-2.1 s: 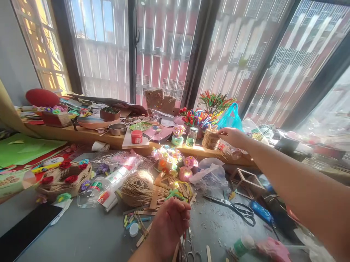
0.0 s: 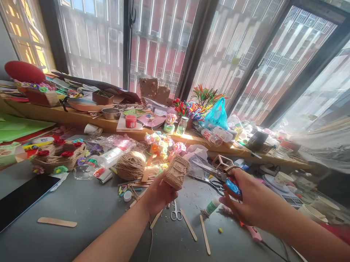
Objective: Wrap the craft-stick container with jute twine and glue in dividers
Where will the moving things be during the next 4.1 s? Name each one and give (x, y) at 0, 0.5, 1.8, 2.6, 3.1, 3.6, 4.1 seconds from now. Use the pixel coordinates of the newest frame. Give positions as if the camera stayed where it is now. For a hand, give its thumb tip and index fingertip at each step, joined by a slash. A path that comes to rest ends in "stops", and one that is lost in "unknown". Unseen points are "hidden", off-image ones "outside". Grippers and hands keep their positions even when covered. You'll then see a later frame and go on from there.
twine-wrapped craft-stick container: (177, 172) (177, 174) (167, 164) (170, 165) (170, 166) (170, 167) (174, 170)
orange-brown handled shears: (220, 175) (205, 187) hidden (197, 242) stops
large black-handled scissors: (210, 183) (210, 183) (210, 183) (211, 177) (263, 186) (234, 193) (209, 200)
left hand: (167, 171)/(179, 174) (168, 172)/(179, 175) (160, 166)/(166, 166) (163, 167)/(171, 167) (163, 167)/(170, 167) (164, 169)/(171, 169) (165, 170)/(175, 171)
right hand: (220, 198)/(226, 189) (202, 199)/(212, 194) unknown

